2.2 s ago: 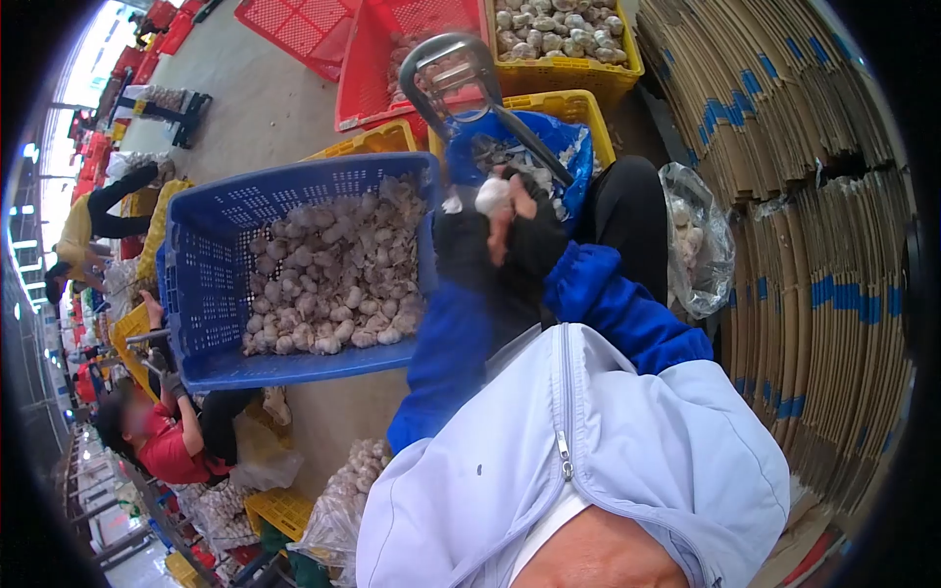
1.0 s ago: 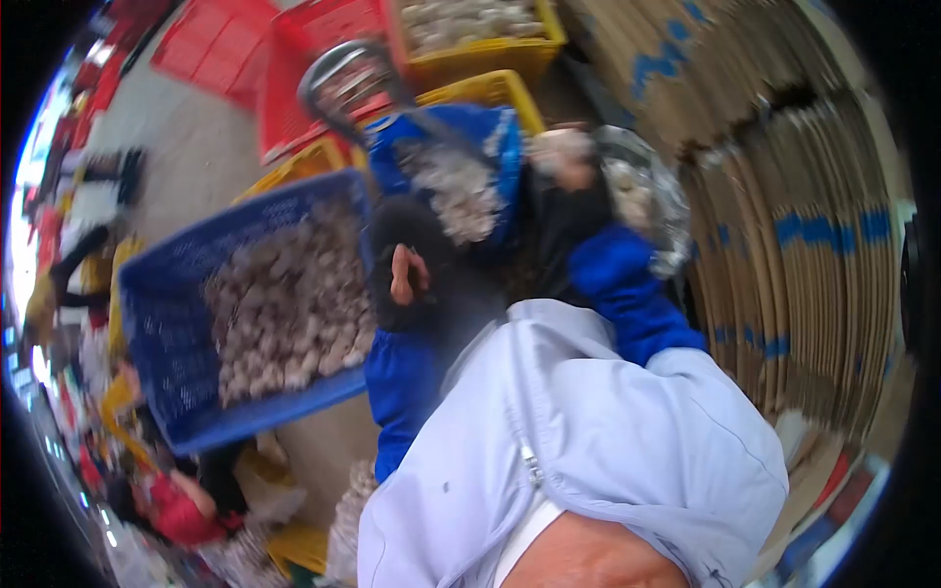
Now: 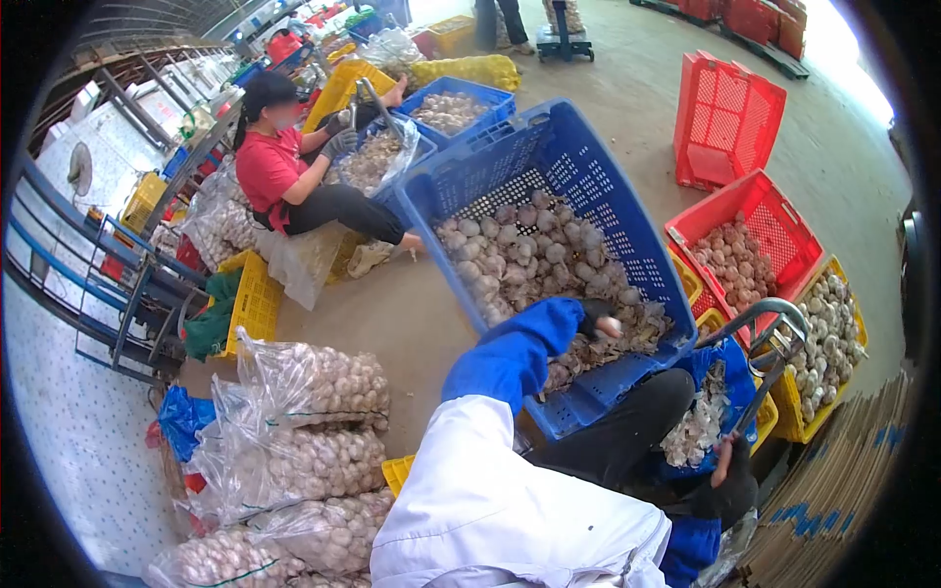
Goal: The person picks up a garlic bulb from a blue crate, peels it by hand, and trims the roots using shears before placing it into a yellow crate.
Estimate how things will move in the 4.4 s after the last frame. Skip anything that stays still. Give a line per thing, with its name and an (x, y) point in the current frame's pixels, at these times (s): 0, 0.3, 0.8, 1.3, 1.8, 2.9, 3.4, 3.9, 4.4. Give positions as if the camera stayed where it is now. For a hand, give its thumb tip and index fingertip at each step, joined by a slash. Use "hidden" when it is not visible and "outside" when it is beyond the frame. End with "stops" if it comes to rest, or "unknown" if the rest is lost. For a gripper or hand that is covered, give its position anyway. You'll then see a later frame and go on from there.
garlic bulb: (607, 328) (686, 378) (704, 393) (720, 373) (741, 382) stops
left hand: (600, 336)/(602, 321) (685, 374)/(692, 360) (704, 395)/(711, 382) (718, 375)/(726, 370) (735, 372)/(746, 382) (740, 370)/(753, 377) (733, 359)/(747, 378) (745, 382)/(749, 374) (737, 368)/(747, 369)
right hand: (730, 447)/(737, 433) (691, 387)/(690, 367) (738, 413)/(747, 406) (737, 443)/(741, 437) (739, 446)/(742, 442) (728, 425)/(736, 423) (736, 444)/(737, 438) (739, 452)/(740, 451) (725, 422)/(733, 422)

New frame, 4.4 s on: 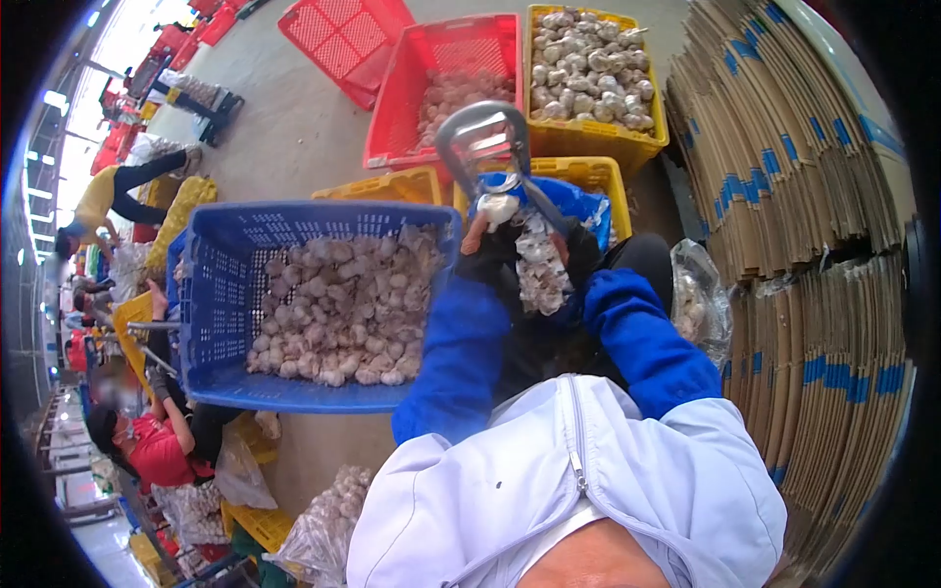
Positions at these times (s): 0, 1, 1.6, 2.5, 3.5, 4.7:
garlic bulb: (498, 207) (506, 212) (498, 211) (539, 284) hidden hidden
left hand: (481, 210)/(497, 195) (516, 221)/(514, 206) (493, 204)/(506, 208) (522, 276)/(523, 268) (400, 291)/(386, 284) (509, 239)/(506, 227)
right hand: (551, 236)/(559, 226) (569, 254)/(567, 250) (570, 254)/(573, 250) (540, 275)/(530, 267) (652, 274)/(652, 257) (563, 237)/(570, 216)

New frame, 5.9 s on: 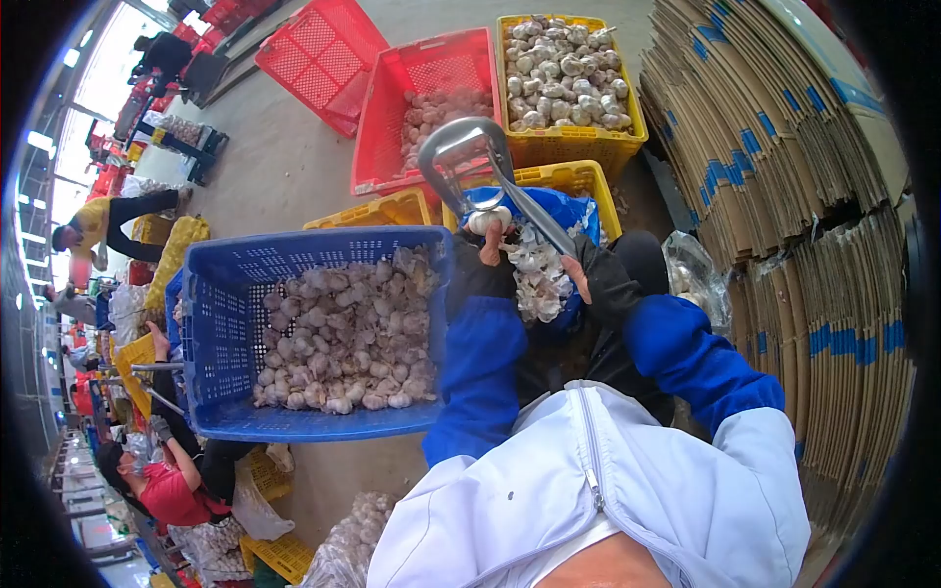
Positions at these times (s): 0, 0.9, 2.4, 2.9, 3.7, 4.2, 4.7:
garlic bulb: (488, 220) (489, 225) (486, 238) (486, 236) (478, 219) (496, 275) (537, 292)
left hand: (492, 221)/(488, 213) (478, 237)/(491, 217) (463, 229)/(490, 223) (457, 228)/(487, 221) (451, 205)/(480, 203) (470, 267)/(503, 266) (511, 285)/(526, 271)
right hand: (565, 259)/(572, 246) (560, 254)/(563, 248) (566, 256)/(572, 265) (563, 256)/(566, 265) (542, 240)/(552, 234) (529, 265)/(513, 258) (548, 262)/(527, 278)

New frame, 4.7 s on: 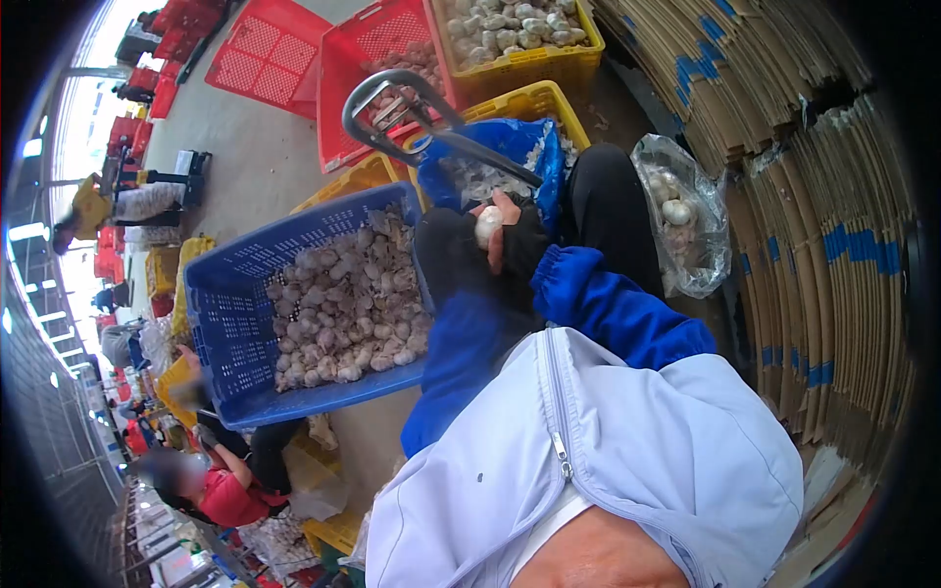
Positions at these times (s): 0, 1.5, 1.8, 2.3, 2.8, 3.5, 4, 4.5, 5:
garlic bulb: (490, 225) (503, 224) (491, 226) (497, 241) (516, 231) hidden hidden hidden hidden
garlic bulb: hidden hidden hidden hidden hidden hidden hidden (350, 244) (413, 223)
left hand: (460, 223)/(478, 206) (489, 223)/(502, 214) (465, 229)/(484, 216) (468, 238)/(485, 225) (484, 232)/(498, 219) (358, 281)/(353, 281) (304, 315)/(300, 316) (370, 247)/(348, 228) (424, 238)/(410, 216)
right hand: (492, 192)/(473, 212) (503, 198)/(486, 211) (478, 226)/(482, 204) (506, 212)/(494, 214) (517, 207)/(495, 218) (672, 189)/(673, 179) (601, 190)/(595, 172) (431, 228)/(427, 216) (413, 228)/(405, 222)

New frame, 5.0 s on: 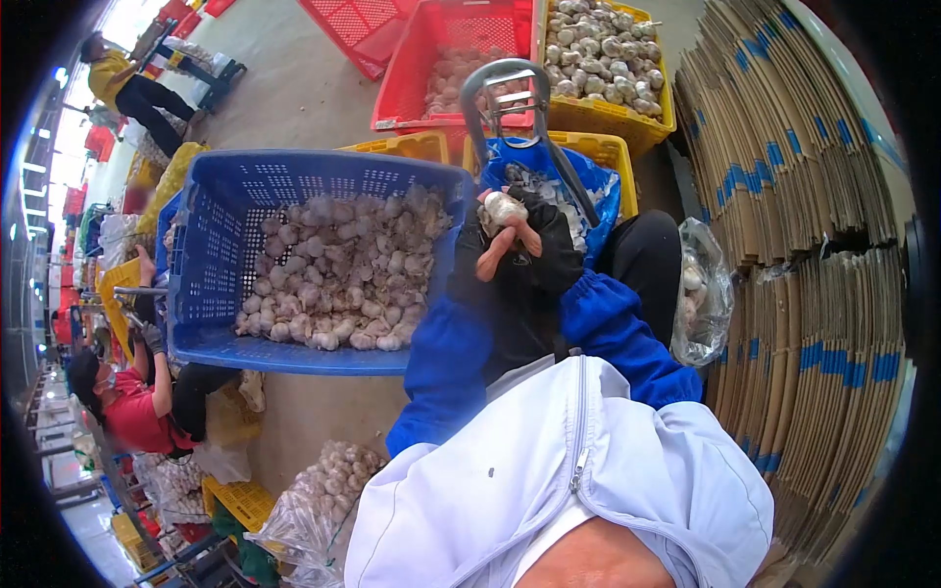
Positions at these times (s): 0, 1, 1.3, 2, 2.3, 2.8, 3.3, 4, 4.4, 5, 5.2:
garlic bulb: (504, 210) (519, 164) (517, 162) (517, 159) (508, 177) (531, 211) (538, 233) (523, 226) (492, 229) (515, 238) (501, 231)
left hand: (508, 229)/(499, 203) (522, 169)/(519, 156) (525, 165)/(519, 155) (522, 164)/(523, 154) (496, 183)/(508, 165) (515, 204)/(528, 191) (519, 230)/(534, 224) (534, 241)/(517, 211) (480, 222)/(497, 212) (492, 226)/(512, 223) (485, 227)/(510, 231)
right hand: (508, 215)/(497, 206) (592, 213)/(598, 203) (597, 212)/(607, 200) (568, 200)/(579, 191) (571, 202)/(579, 197) (530, 195)/(528, 192) (568, 194)/(551, 211) (543, 209)/(527, 215) (553, 215)/(563, 192) (556, 198)/(549, 212) (531, 218)/(541, 198)

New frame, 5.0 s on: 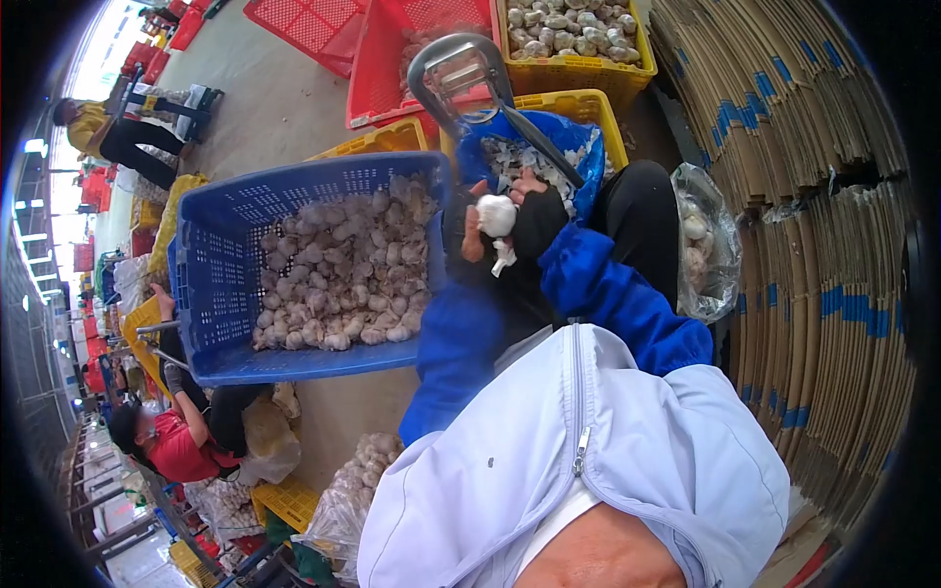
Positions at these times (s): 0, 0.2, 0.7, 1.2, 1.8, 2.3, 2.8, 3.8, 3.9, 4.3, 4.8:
garlic bulb: (494, 215) (477, 210) (637, 193) hidden hidden hidden hidden hidden hidden hidden hidden
garlic bulb: hidden hidden hidden hidden (423, 218) (445, 215) (471, 163) (485, 135) (485, 136) (479, 143) (502, 179)
metal lever shears: (543, 144) (543, 144) (543, 144) (543, 144) (543, 144) (543, 144) (532, 133) (537, 135) (535, 136) (527, 128) (542, 143)
left hand: (467, 207)/(489, 199) (459, 209)/(488, 208) (437, 232)/(437, 228) (352, 279)/(342, 275) (434, 238)/(416, 200) (470, 244)/(466, 196) (465, 173)/(485, 160) (451, 136)/(488, 125) (452, 137)/(488, 125) (454, 138)/(480, 127) (495, 172)/(503, 164)
right hand: (528, 166)/(522, 183) (505, 192)/(515, 169) (629, 182)/(630, 170) (700, 231)/(706, 222) (438, 247)/(412, 225) (479, 219)/(468, 207) (546, 161)/(555, 138) (564, 178)/(575, 160) (560, 180)/(573, 161) (540, 164)/(547, 148) (505, 158)/(496, 165)

